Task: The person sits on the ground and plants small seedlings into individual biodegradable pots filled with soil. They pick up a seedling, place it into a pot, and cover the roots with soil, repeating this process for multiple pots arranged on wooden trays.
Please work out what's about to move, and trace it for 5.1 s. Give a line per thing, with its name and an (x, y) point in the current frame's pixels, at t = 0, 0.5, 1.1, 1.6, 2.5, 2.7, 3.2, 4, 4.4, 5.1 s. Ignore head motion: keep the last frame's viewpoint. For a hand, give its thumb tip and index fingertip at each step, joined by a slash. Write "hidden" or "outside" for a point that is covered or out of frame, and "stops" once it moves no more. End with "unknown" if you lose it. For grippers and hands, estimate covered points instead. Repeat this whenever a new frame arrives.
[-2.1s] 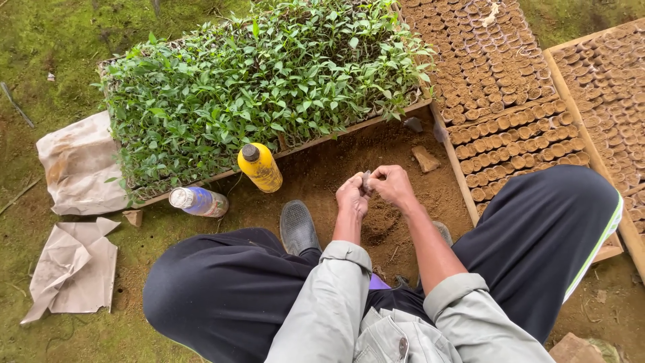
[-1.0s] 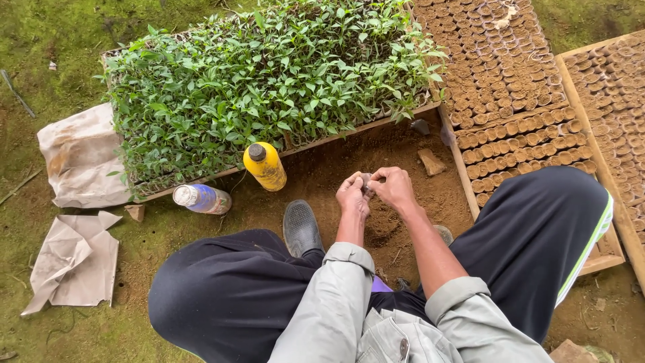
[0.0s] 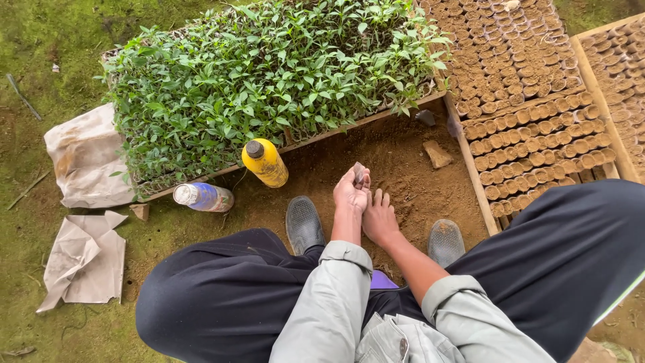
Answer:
small plastic seedling bag: (359, 175) (356, 173) (374, 176) (377, 177) (388, 190) (391, 188) (394, 186) (392, 183) (384, 180) (385, 178)
left hand: (351, 170)/(354, 167) (348, 169)/(350, 165) (367, 172)/(366, 166) (368, 174)/(370, 168) (383, 185)/(382, 183) (389, 181)/(385, 187) (391, 187)/(392, 192) (392, 185)/(391, 186) (382, 183)/(382, 183) (383, 181)/(382, 180)
right hand: (365, 216)/(371, 193) (373, 205)/(369, 201) (391, 179)/(394, 181) (399, 174)/(401, 180) (397, 189)/(396, 189) (399, 188)/(397, 187) (399, 186)/(398, 185) (400, 180)/(400, 180) (400, 177)/(400, 178) (390, 178)/(391, 182)

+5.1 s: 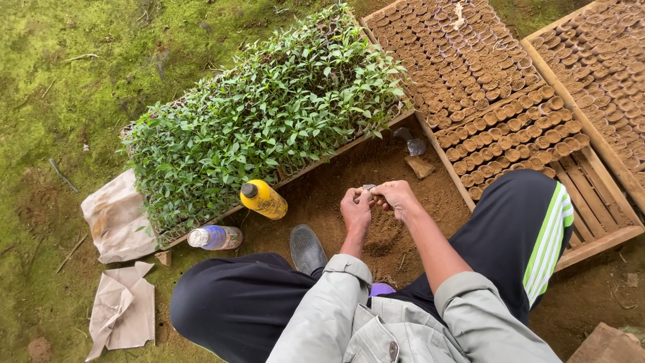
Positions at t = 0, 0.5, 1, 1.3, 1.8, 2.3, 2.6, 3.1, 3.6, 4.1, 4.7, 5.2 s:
small plastic seedling bag: (369, 190) (370, 186) (367, 188) (361, 192) (361, 194) (362, 193) (361, 191) (361, 191) (358, 191) (350, 191) stops
left hand: (368, 193)/(367, 192) (368, 192)/(369, 192) (358, 190)/(361, 184) (352, 190)/(354, 183) (349, 191)/(351, 185) (349, 189)/(350, 183) (350, 189)/(351, 183) (350, 188)/(351, 183) (349, 187)/(351, 183) (339, 188)/(344, 184) (335, 185)/(345, 178) (343, 181)/(346, 177)
right hand: (374, 188)/(376, 192) (371, 188)/(374, 191) (366, 193)/(368, 194) (367, 196)/(368, 199) (368, 186)/(364, 185) (370, 187)/(361, 182) (371, 187)/(361, 183) (371, 188)/(360, 185) (366, 185)/(364, 182) (362, 224)/(365, 203) (377, 203)/(374, 198) (360, 176)/(357, 172)

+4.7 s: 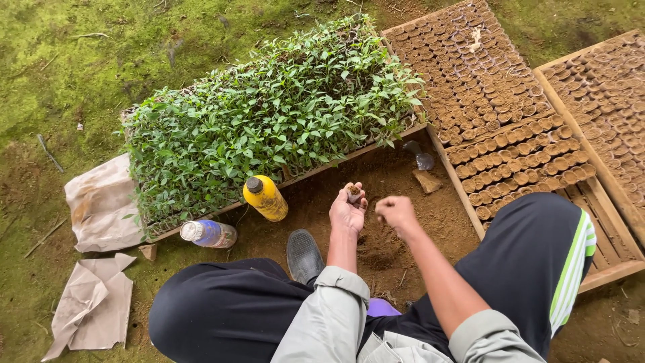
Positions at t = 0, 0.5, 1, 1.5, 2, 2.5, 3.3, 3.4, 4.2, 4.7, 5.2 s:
right hand: (378, 211)/(376, 206) (368, 181)/(365, 177) (369, 182)/(363, 177) (365, 183)/(357, 180) (362, 187)/(364, 178) (376, 234)/(394, 232) (373, 184)/(371, 182) (369, 181)/(366, 178) (360, 179)/(367, 173) (370, 182)/(373, 182) (369, 184)/(371, 190)

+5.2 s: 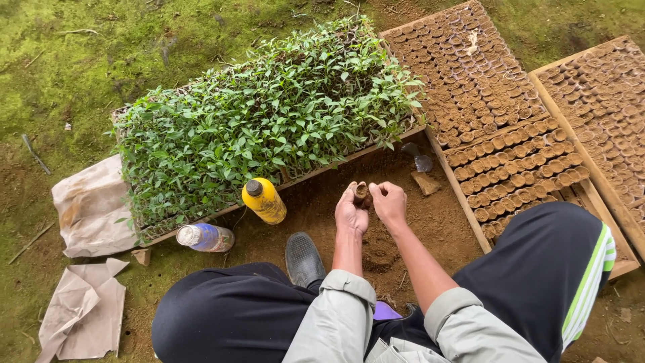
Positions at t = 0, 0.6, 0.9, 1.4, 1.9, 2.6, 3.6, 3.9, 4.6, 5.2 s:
small plastic seedling bag: (361, 193) (360, 192) (366, 192) (381, 193) (393, 193) (478, 216) (595, 196) (580, 192) (589, 184) (589, 184)
small plastic seedling bag: (423, 163) (423, 163) (423, 163) (423, 163) (423, 163) (423, 163) (423, 163) (423, 163) (423, 163) (436, 171)
left hand: (349, 187)/(353, 181) (345, 189)/(352, 183) (351, 185)/(357, 182) (366, 183)/(372, 179) (378, 186)/(386, 181) (468, 203)/(472, 202) (472, 239)/(453, 203) (473, 239)/(454, 203) (479, 239)/(458, 202) (415, 205)/(417, 212)
right hand: (370, 187)/(371, 193) (370, 242)/(367, 240) (389, 201)/(386, 199) (386, 183)/(389, 177) (394, 188)/(406, 185) (486, 209)/(486, 208) (594, 194)/(590, 190) (579, 190)/(578, 187) (579, 188)/(579, 187) (433, 177)/(439, 174)

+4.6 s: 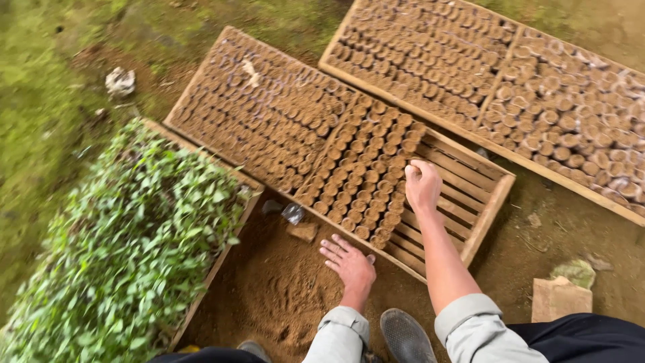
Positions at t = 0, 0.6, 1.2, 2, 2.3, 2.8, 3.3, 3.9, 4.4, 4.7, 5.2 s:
small plastic seedling bag: (292, 214) (303, 213) (272, 265) (267, 315) (266, 317) (260, 313) (259, 312) (238, 319) (207, 339) (194, 348) (194, 348)
small flat piece of wood: (302, 231) (302, 231) (302, 231) (302, 231) (302, 231) (302, 231) (302, 231) (302, 235) (257, 274) (251, 312) (289, 350)
left hand: (373, 258)/(334, 237) (293, 279)/(300, 283) (256, 294)/(272, 285) (260, 317)/(247, 310) (257, 322)/(247, 316) (255, 330)/(254, 323) (251, 327)/(252, 325) (231, 334)/(232, 330) (203, 355)/(204, 351) outside/(188, 362) outside/(187, 362)
right hand: (409, 169)/(410, 163) (299, 229)/(305, 219) (273, 274)/(273, 274) (263, 333)/(261, 333) (262, 339)/(260, 340) (259, 329)/(256, 332) (259, 322)/(258, 322) (297, 256)/(300, 238) (254, 286)/(261, 286) (253, 323)/(261, 320) (295, 350)/(294, 346)

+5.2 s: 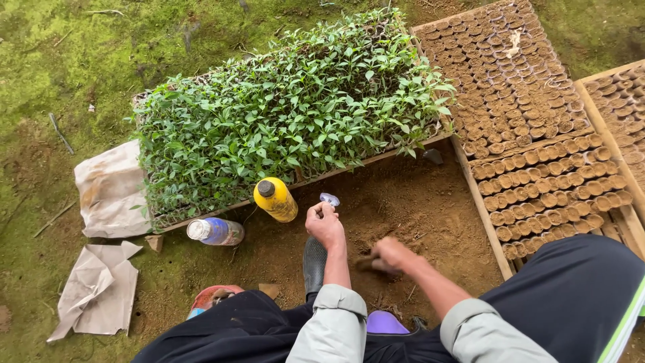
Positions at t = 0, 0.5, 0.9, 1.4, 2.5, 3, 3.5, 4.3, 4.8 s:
small plastic seedling bag: (330, 200) (336, 199) (340, 198) (361, 195) (377, 193) (385, 196) (388, 200) stops
small flat piece of wood: (368, 263) (360, 263) (385, 211) (407, 217) (440, 212) (452, 206) stops
left hand: (327, 205)/(328, 204) (332, 204)/(333, 202) (336, 204)/(337, 202) (356, 200)/(358, 199) (373, 198)/(375, 197) (381, 199)/(383, 198) (383, 205)/(385, 205) (387, 207)/(388, 207) (387, 207)/(389, 206)
right hand: (376, 266)/(374, 264) (360, 268)/(358, 264) (388, 224)/(391, 222) (413, 225)/(415, 224) (449, 217)/(450, 217) (409, 214)/(409, 210) (396, 199)/(393, 194) (399, 204)/(392, 196) (403, 202)/(397, 195)

